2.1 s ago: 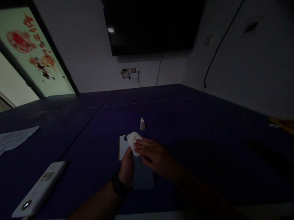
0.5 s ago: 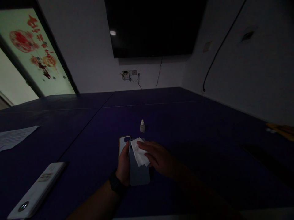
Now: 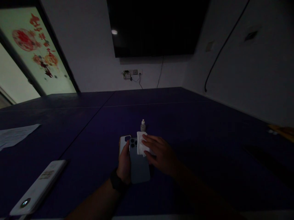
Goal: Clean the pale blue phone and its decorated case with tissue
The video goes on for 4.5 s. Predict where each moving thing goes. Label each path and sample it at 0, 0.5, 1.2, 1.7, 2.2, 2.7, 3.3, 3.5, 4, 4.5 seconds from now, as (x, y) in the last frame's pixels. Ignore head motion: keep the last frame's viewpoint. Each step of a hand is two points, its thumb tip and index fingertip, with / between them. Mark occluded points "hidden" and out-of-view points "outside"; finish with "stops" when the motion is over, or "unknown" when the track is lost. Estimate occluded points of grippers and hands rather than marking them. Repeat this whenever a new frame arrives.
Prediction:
white tissue: (142, 143) (142, 145) (141, 145) (144, 149) (138, 152) (137, 162) (140, 159) (143, 154) (141, 157) (136, 169)
left hand: (132, 140)/(142, 144) (133, 140)/(141, 145) (132, 140)/(143, 146) (132, 141)/(143, 145) (133, 141)/(142, 145) (133, 142)/(140, 147) (134, 141)/(142, 138) (132, 140)/(140, 136) (133, 140)/(141, 138) (129, 139)/(139, 136)
right hand: (145, 152)/(139, 143) (144, 148)/(140, 146) (144, 150)/(140, 149) (145, 154)/(142, 154) (139, 158)/(135, 158) (138, 163)/(135, 165) (139, 161)/(137, 163) (142, 161)/(140, 162) (145, 157)/(142, 159) (137, 171)/(135, 173)

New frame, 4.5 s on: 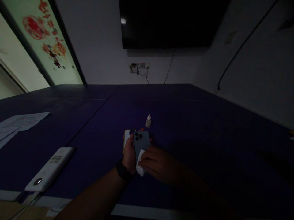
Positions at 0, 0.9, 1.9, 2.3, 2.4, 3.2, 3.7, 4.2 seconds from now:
pale blue phone: (142, 150) (142, 152) (141, 152) (142, 150) (143, 151) (147, 148) (154, 139) (156, 140)
white tissue: (141, 163) (148, 161) (148, 165) (161, 139) (160, 138) (162, 170) (162, 159) (158, 156)
left hand: (135, 133)/(144, 130) (134, 132)/(143, 130) (133, 133)/(142, 130) (133, 132)/(142, 129) (134, 131)/(143, 130) (145, 136)/(143, 135) (140, 133)/(140, 128) (132, 132)/(132, 132)
right hand: (142, 165)/(139, 166) (148, 165)/(147, 168) (148, 167)/(146, 169) (160, 138)/(158, 139) (161, 135)/(158, 136) (144, 155)/(146, 152) (148, 145)/(154, 137) (150, 144)/(156, 137)

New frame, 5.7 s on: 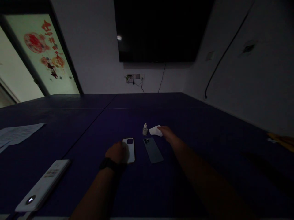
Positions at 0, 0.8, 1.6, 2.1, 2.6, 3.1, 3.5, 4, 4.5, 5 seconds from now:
pale blue phone: (153, 150) (153, 150) (153, 150) (153, 150) (149, 147) (143, 145) (146, 151) (152, 156) stops
decorated phone case: (129, 150) (153, 158) (156, 145) (150, 147) (148, 146) (143, 144) (145, 151) (152, 155) stops
left hand: (124, 147)/(122, 149) (147, 151)/(146, 148) (139, 147)/(142, 142) (139, 150)/(143, 150) (140, 150)/(143, 151) (143, 145)/(145, 146) (144, 147)/(146, 145) (148, 151)/(150, 150) (149, 153)/(152, 149) (149, 151)/(153, 146)
right hand: (155, 128)/(156, 127) (157, 139)/(145, 148) (153, 140)/(152, 137) (144, 150)/(151, 143) (146, 153)/(152, 141) (142, 152)/(148, 135) (150, 135)/(149, 133) (150, 134)/(148, 136) (150, 135)/(150, 136) (149, 136)/(148, 138)

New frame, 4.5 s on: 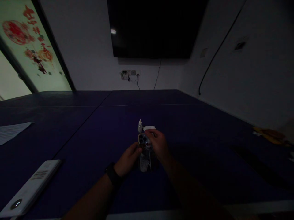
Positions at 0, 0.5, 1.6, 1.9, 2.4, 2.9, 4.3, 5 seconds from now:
pale blue phone: (147, 152) (146, 152) (144, 147) (143, 138) (135, 142) (138, 146) (137, 142) (137, 146)
decorated phone case: (147, 152) (146, 152) (143, 146) (143, 138) (135, 141) (138, 145) (137, 141) (137, 145)
left hand: (144, 149)/(146, 145) (143, 148)/(147, 142) (138, 145)/(141, 143) (136, 140)/(133, 137) (126, 137)/(126, 133) (134, 145)/(137, 140) (130, 143)/(132, 139) (134, 146)/(137, 145)
right hand: (145, 131)/(145, 132) (143, 132)/(143, 134) (145, 134)/(142, 135) (157, 128)/(150, 128) (142, 137)/(142, 134) (139, 141)/(138, 142) (143, 139)/(139, 135) (137, 144)/(138, 144)

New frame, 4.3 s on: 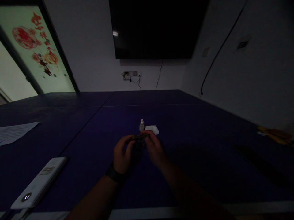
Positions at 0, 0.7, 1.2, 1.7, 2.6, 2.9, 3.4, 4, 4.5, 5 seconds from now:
pale blue phone: (139, 139) (139, 143) (142, 137) (140, 139) (139, 142) (140, 142) (141, 141) (142, 141) (143, 148) (144, 150)
decorated phone case: (139, 139) (139, 143) (142, 138) (140, 140) (139, 142) (140, 142) (141, 141) (142, 141) (143, 148) (144, 150)
left hand: (132, 141)/(135, 138) (136, 144)/(139, 144) (138, 141)/(136, 140) (134, 136)/(132, 137) (132, 135)/(133, 140) (132, 135)/(134, 139) (134, 136)/(135, 140) (137, 138)/(137, 144) (136, 139)/(137, 138) (136, 141)/(138, 139)
right hand: (145, 138)/(141, 134) (140, 143)/(140, 142) (156, 129)/(152, 130) unknown

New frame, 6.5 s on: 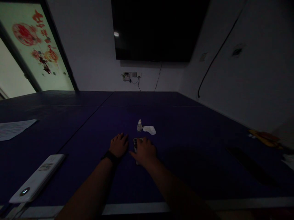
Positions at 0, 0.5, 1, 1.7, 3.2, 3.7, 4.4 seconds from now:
pale blue phone: (139, 148) (145, 138) (139, 143) (138, 143) (131, 142) stops
decorated phone case: (139, 148) (145, 138) (139, 143) (138, 143) (131, 142) stops
left hand: (127, 141)/(128, 136) (128, 140)/(130, 137) (129, 133)/(140, 134) (130, 134)/(137, 132) (126, 132)/(131, 132) (127, 132)/(133, 133) (126, 132)/(131, 131)
right hand: (130, 152)/(137, 143) (142, 135)/(141, 133) (142, 135)/(136, 134) unknown

